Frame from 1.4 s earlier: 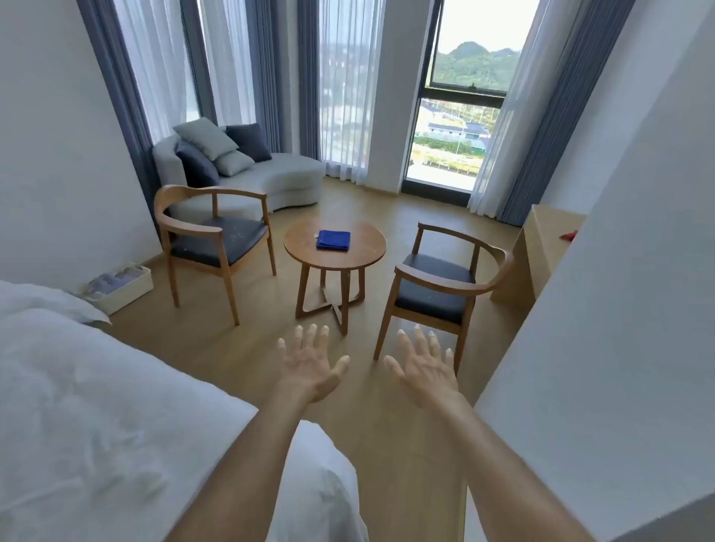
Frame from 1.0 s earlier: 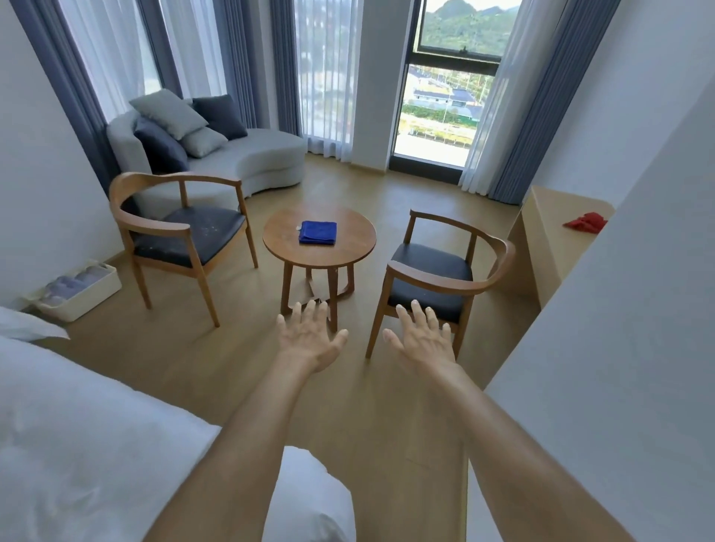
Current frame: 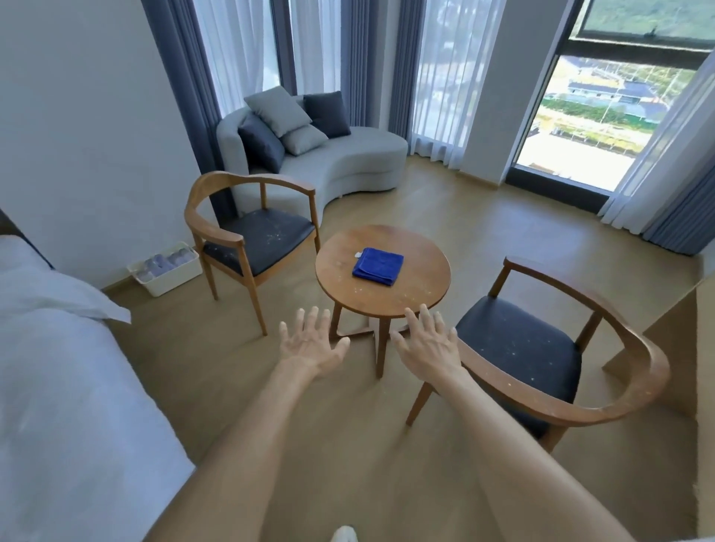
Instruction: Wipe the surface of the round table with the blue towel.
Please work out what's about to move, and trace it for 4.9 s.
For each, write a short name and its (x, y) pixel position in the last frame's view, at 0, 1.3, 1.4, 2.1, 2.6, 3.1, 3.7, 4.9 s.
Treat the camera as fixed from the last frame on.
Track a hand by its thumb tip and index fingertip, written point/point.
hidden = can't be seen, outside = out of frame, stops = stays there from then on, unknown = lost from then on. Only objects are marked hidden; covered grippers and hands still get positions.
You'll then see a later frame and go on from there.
blue towel: (378, 266) (378, 266) (378, 266) (378, 266) (378, 266) (383, 249) (384, 256) (391, 265)
left hand: (346, 334)/(324, 305) (351, 220)/(344, 210) (353, 217)/(347, 208) (366, 246)/(371, 239) (371, 249)/(375, 249) (364, 245)/(372, 243) (361, 247)/(363, 243) (374, 260)/(380, 256)
right hand: (395, 328)/(408, 305) (380, 228)/(392, 224) (380, 228)/(392, 224) (391, 249)/(401, 246) (399, 257)/(397, 256) (395, 256)/(394, 250) (377, 260)/(385, 256) (381, 263)/(392, 257)

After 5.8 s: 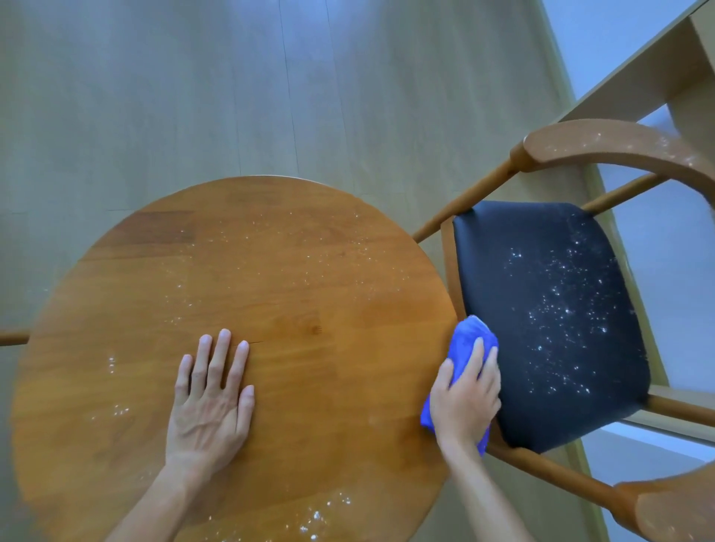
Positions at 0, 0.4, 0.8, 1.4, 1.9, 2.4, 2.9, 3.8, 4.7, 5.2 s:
blue towel: (463, 380) (314, 338) (352, 260) (318, 241) (205, 276) (292, 275) (71, 331) (278, 297) (314, 315) (429, 316)
left hand: (246, 385)/(236, 341) (245, 384)/(236, 342) (247, 384)/(239, 342) (248, 384)/(241, 341) (219, 345)/(207, 328) (325, 267)/(310, 224) (86, 306)/(40, 281) (295, 274)/(265, 246) (196, 311)/(175, 274) (192, 312)/(177, 276)
right hand: (446, 363)/(471, 344) (300, 367)/(286, 326) (325, 253)/(350, 224) (294, 238)/(315, 206) (312, 274)/(318, 242) (338, 285)/(340, 257) (333, 284)/(338, 254) (349, 277)/(345, 255) (283, 308)/(290, 274) (408, 296)/(423, 271)

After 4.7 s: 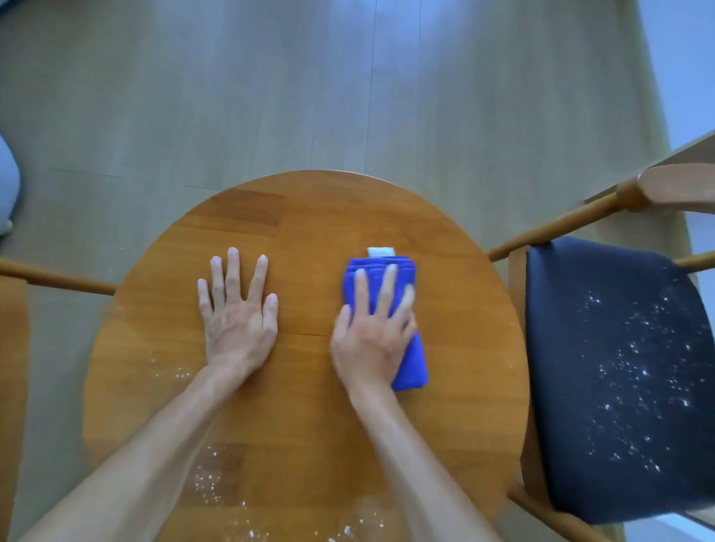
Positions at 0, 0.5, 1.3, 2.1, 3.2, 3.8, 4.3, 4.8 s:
blue towel: (383, 321) (502, 347) (329, 341) (98, 351) (322, 382) (207, 415) (476, 503) (400, 503)
left hand: (268, 293)/(256, 253) (265, 294)/(258, 256) (272, 284)/(263, 251) (116, 349)/(115, 302) (364, 365)/(352, 321) (95, 389)/(133, 346) (164, 401)/(160, 358) (156, 391)/(160, 358)
right hand: (352, 307)/(365, 275) (480, 321)/(501, 298) (320, 326)/(327, 290) (430, 350)/(445, 322) (418, 349)/(431, 319) (158, 433)/(207, 379) (456, 503)/(491, 478) (397, 511)/(396, 473)

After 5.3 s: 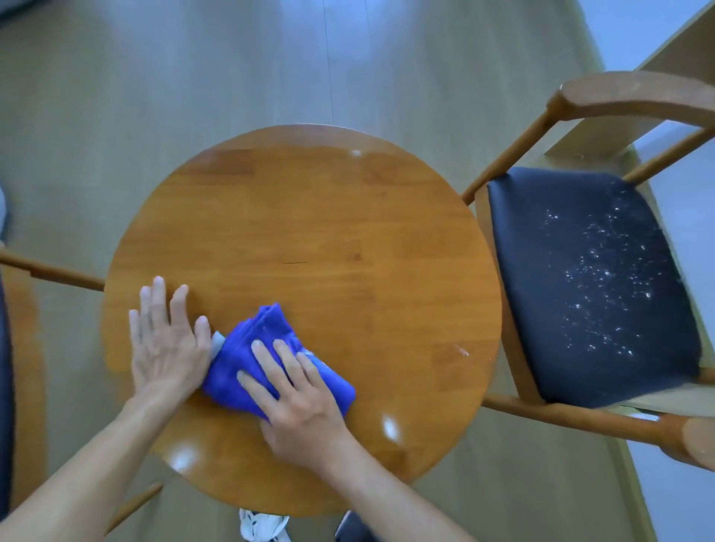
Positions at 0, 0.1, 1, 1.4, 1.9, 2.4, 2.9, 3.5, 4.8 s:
blue towel: (276, 369) (344, 369) (379, 245) (444, 246) (339, 239) (264, 253) (294, 291) (275, 332) (160, 325)
left hand: (198, 321)/(177, 290) (214, 313)/(194, 279) (213, 315)/(193, 282) (214, 314)/(194, 281) (212, 316)/(194, 283) (214, 315)/(196, 282) (211, 316)/(195, 283) (319, 323)/(289, 286) (179, 310)/(162, 287)
right hand: (266, 407)/(250, 370) (349, 407)/(327, 370) (353, 235)/(383, 218) (423, 241)/(444, 221) (334, 260)/(323, 227) (259, 284)/(249, 249) (266, 299)/(293, 267) (407, 320)/(410, 295) (416, 316)/(416, 290)

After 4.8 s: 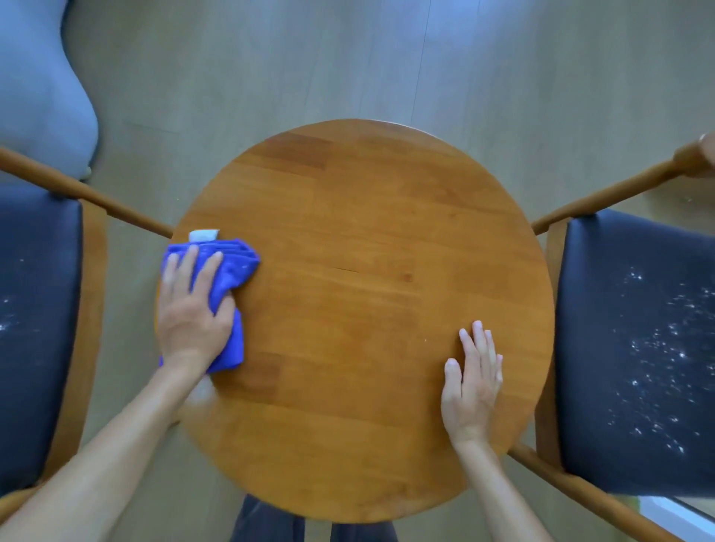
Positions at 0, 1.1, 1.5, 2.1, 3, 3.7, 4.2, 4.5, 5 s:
blue towel: (207, 303) (537, 354) (266, 454) (265, 462) (377, 374) (415, 339) (386, 338) (384, 355) (417, 335)
left hand: (226, 294)/(216, 265) (261, 299)/(249, 269) (231, 291)/(245, 273) (240, 303)/(246, 277) (332, 367)/(327, 352) (384, 294)/(403, 268) (327, 373)/(329, 358) (331, 309)/(327, 280) (276, 302)/(271, 274)
right hand: (455, 359)/(461, 329) (518, 347)/(548, 328) (275, 468)/(253, 437) (271, 478)/(249, 451) (343, 460)/(395, 402) (455, 350)/(443, 325) (431, 380)/(408, 354) (427, 337)/(426, 302) (380, 361)/(411, 325)

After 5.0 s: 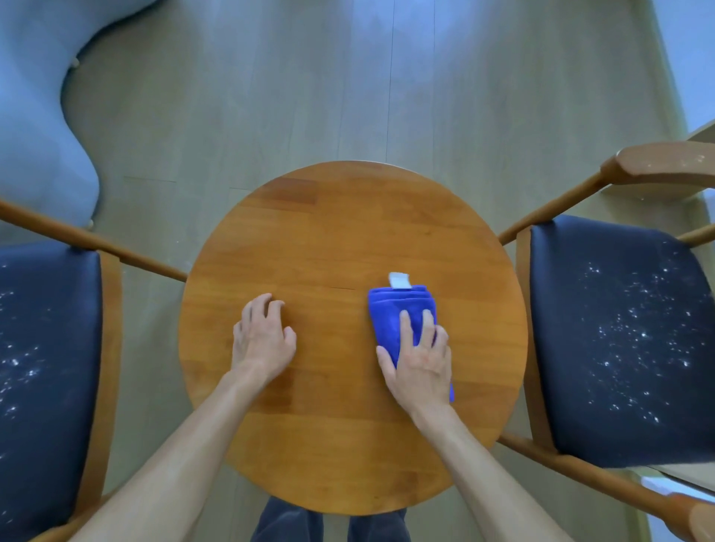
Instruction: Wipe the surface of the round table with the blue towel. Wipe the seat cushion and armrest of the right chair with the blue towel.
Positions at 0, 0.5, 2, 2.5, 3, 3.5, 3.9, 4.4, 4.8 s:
blue towel: (409, 339) (337, 313) (390, 205) (334, 391) (315, 437) (455, 386) (556, 370) outside outside
left hand: (285, 322)/(278, 299) (271, 307)/(257, 280) (270, 302)/(255, 278) (267, 307)/(254, 280) (270, 306)/(255, 280) (285, 311)/(280, 299) (422, 339)/(410, 325) (613, 345)/(592, 326) (594, 309)/(574, 295)
right hand: (379, 365)/(403, 331) (307, 317)/(325, 276) (369, 210)/(376, 179) (321, 405)/(308, 379) (285, 453)/(285, 418) (437, 415)/(432, 374) (560, 373)/(547, 325) outside outside

